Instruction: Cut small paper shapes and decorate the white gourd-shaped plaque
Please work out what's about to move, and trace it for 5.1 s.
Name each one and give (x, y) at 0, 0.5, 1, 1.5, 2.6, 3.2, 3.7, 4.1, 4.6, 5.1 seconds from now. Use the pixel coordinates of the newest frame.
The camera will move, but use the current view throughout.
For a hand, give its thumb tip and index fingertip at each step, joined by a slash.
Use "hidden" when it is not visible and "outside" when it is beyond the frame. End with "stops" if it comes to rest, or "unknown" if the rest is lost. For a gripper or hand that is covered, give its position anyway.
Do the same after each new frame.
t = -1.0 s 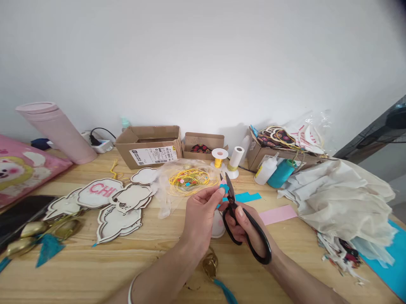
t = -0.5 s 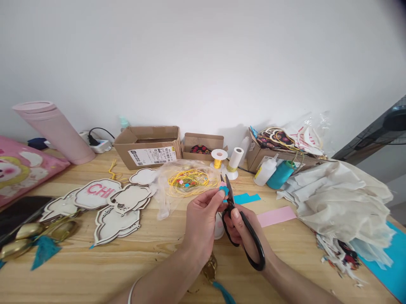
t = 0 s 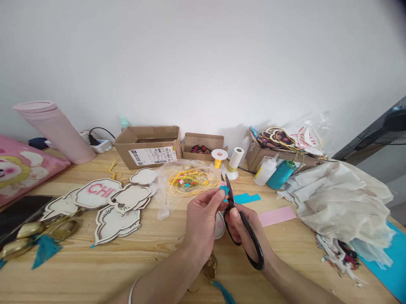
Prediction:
black scissors: (239, 221) (243, 217) (250, 215) (256, 215) (256, 217) (261, 215) (259, 204) (257, 202) (257, 203) (251, 220)
small blue paper cutout: (224, 191) (223, 191) (225, 192) (224, 195) (223, 197) (217, 192) (241, 200) (239, 201) (239, 200) (212, 181)
left hand: (226, 189)/(226, 188) (227, 189)/(225, 189) (227, 190)/(227, 191) (227, 195)/(228, 194) (226, 199)/(226, 200) (217, 192)/(219, 193) (239, 207)/(242, 209) (238, 206)/(239, 204) (242, 202)/(241, 203) (213, 182)/(213, 181)
right hand: (229, 208)/(221, 217) (233, 207)/(226, 217) (238, 208)/(238, 221) (243, 213)/(241, 225) (247, 221)/(239, 226) (250, 220)/(245, 214) (240, 211)/(243, 194) (240, 208)/(244, 191) (242, 201)/(246, 189) (242, 211)/(228, 220)

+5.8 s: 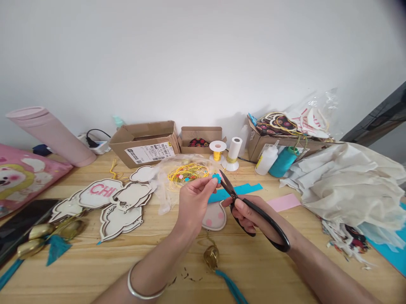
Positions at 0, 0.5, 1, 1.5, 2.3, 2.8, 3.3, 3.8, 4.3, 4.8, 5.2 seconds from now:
small blue paper cutout: (216, 178) (223, 183) (223, 183) (223, 185) (222, 185) (223, 182) (229, 180) (230, 180) (229, 180) (227, 180) (224, 182)
left hand: (218, 179)/(219, 180) (226, 183)/(226, 183) (226, 183)/(226, 182) (226, 185)/(229, 184) (225, 185)/(228, 190) (226, 181)/(229, 183) (231, 179)/(235, 184) (233, 179)/(235, 182) (233, 178)/(233, 181) (230, 179)/(231, 181) (227, 181)/(231, 183)
right hand: (234, 200)/(235, 215) (232, 200)/(221, 202) (231, 203)/(221, 201) (233, 207)/(227, 208) (234, 208)/(234, 214) (233, 200)/(222, 203) (235, 196)/(224, 197) (234, 196)/(226, 197) (234, 196)/(226, 200) (234, 197)/(231, 203) (234, 199)/(232, 207)

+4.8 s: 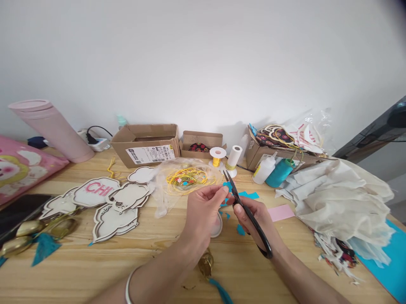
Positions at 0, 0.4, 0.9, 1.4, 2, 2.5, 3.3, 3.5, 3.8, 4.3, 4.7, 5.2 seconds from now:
black scissors: (246, 213) (247, 213) (250, 214) (252, 215) (256, 217) (286, 218) (242, 200) (242, 199) (236, 205) (234, 205) (272, 195) (271, 195)
long blue paper strip: (242, 197) (242, 197) (242, 197) (242, 197) (242, 197) (242, 197) (242, 197) (242, 197) (242, 197) (242, 197) (242, 197) (260, 214)
small blue paper cutout: (227, 187) (225, 189) (224, 191) (222, 193) (223, 194) (227, 196) (223, 210) (223, 207) (218, 208) (216, 205) (214, 203) (243, 222)
left hand: (230, 187)/(231, 188) (227, 188)/(230, 191) (225, 191)/(227, 194) (224, 195)/(227, 198) (224, 197)/(224, 206) (229, 198)/(229, 206) (221, 214)/(224, 211) (223, 214)/(225, 207) (222, 213)/(222, 213) (220, 211)/(222, 209) (215, 205)/(217, 201) (233, 195)/(234, 192)
right hand: (233, 205)/(230, 210) (233, 206)/(230, 214) (236, 210)/(234, 219) (237, 214)/(235, 222) (239, 218)/(240, 226) (265, 215)/(263, 209) (225, 215)/(223, 192) (225, 213)/(225, 190) (221, 214)/(221, 192) (219, 208)/(219, 191) (262, 194)/(262, 184) (268, 193)/(269, 182)

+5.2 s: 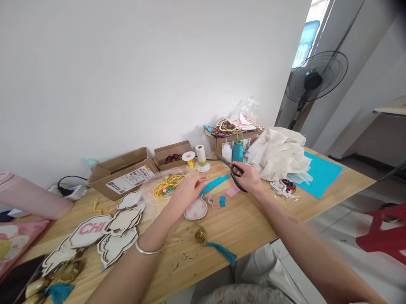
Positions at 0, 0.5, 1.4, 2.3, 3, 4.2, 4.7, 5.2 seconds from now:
black scissors: (234, 171) (247, 163) (242, 171) (254, 196) (258, 191) stops
long blue paper strip: (214, 184) (207, 188) (197, 180) (198, 185) (197, 183) (169, 201) (176, 205) (179, 202)
left hand: (205, 183)/(207, 181) (192, 203)/(192, 193) (177, 193)/(181, 191) (177, 195)/(184, 193) (180, 193)/(185, 189) (170, 185)/(173, 191) (173, 186)/(174, 191) (174, 186)/(176, 192)
right hand: (231, 171)/(230, 163) (239, 162)/(244, 155) (244, 177)/(236, 168) (256, 188)/(244, 192) (208, 184)/(206, 187) (211, 179)/(211, 180) (225, 201)/(222, 200) (226, 200)/(222, 199)

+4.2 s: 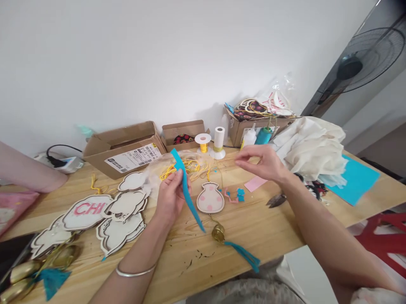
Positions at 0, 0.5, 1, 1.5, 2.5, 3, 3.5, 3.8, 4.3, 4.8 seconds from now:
long blue paper strip: (187, 191) (192, 196) (194, 193) (195, 192) (195, 193) (195, 193) (194, 193) (207, 214) (212, 220) (209, 218)
small blue paper cutout: (240, 193) (242, 190) (243, 187) (240, 186) (235, 184) stops
small blue paper cutout: (241, 198) (241, 198) (239, 190) hidden hidden (240, 181) (234, 176) hidden hidden hidden
left hand: (188, 171)/(188, 178) (188, 171)/(188, 178) (189, 171)/(191, 179) (189, 172)/(190, 180) (189, 172)/(190, 179) (189, 173)/(190, 180) (189, 173)/(190, 181) (211, 188)/(212, 196) (219, 191)/(219, 201) (216, 190)/(215, 204)
right hand: (235, 170)/(234, 171) (244, 195)/(240, 193) (245, 194)/(240, 192) (242, 181)/(240, 186) (241, 189)/(242, 187) (238, 175)/(236, 179) (236, 186)/(236, 183) (230, 181)/(224, 179) (218, 185)/(225, 195) (220, 183)/(226, 196)

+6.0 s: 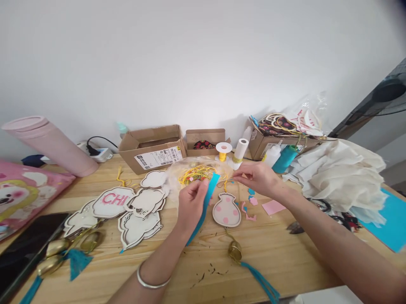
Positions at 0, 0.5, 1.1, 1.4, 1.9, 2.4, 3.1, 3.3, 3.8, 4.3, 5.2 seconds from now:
long blue paper strip: (204, 209) (186, 200) (188, 201) (189, 200) (189, 198) (191, 199) (204, 204) (211, 219) (215, 233) (226, 240) (223, 235)
small blue paper circle: (199, 180) (199, 180) (199, 180) (199, 180) (199, 180) (200, 180) (221, 179) (230, 179) (235, 190) (232, 197) (235, 196)
left hand: (208, 179)/(209, 197) (172, 174)/(177, 182) (176, 173)/(181, 183) (177, 173)/(181, 183) (180, 173)/(182, 182) (180, 174)/(185, 184) (208, 180)/(212, 185) (222, 188)/(225, 187) (232, 196)/(232, 199) (232, 192)/(235, 201) (239, 200)/(241, 199)
right hand: (234, 177)/(233, 180) (200, 181)/(197, 182) (217, 170)/(211, 173) (220, 178)/(212, 184) (239, 175)/(232, 177) (202, 180)/(202, 182) (225, 176)/(227, 179) (229, 186)/(229, 189) (246, 182)/(241, 183) (239, 199)/(230, 196) (238, 195)/(237, 199)

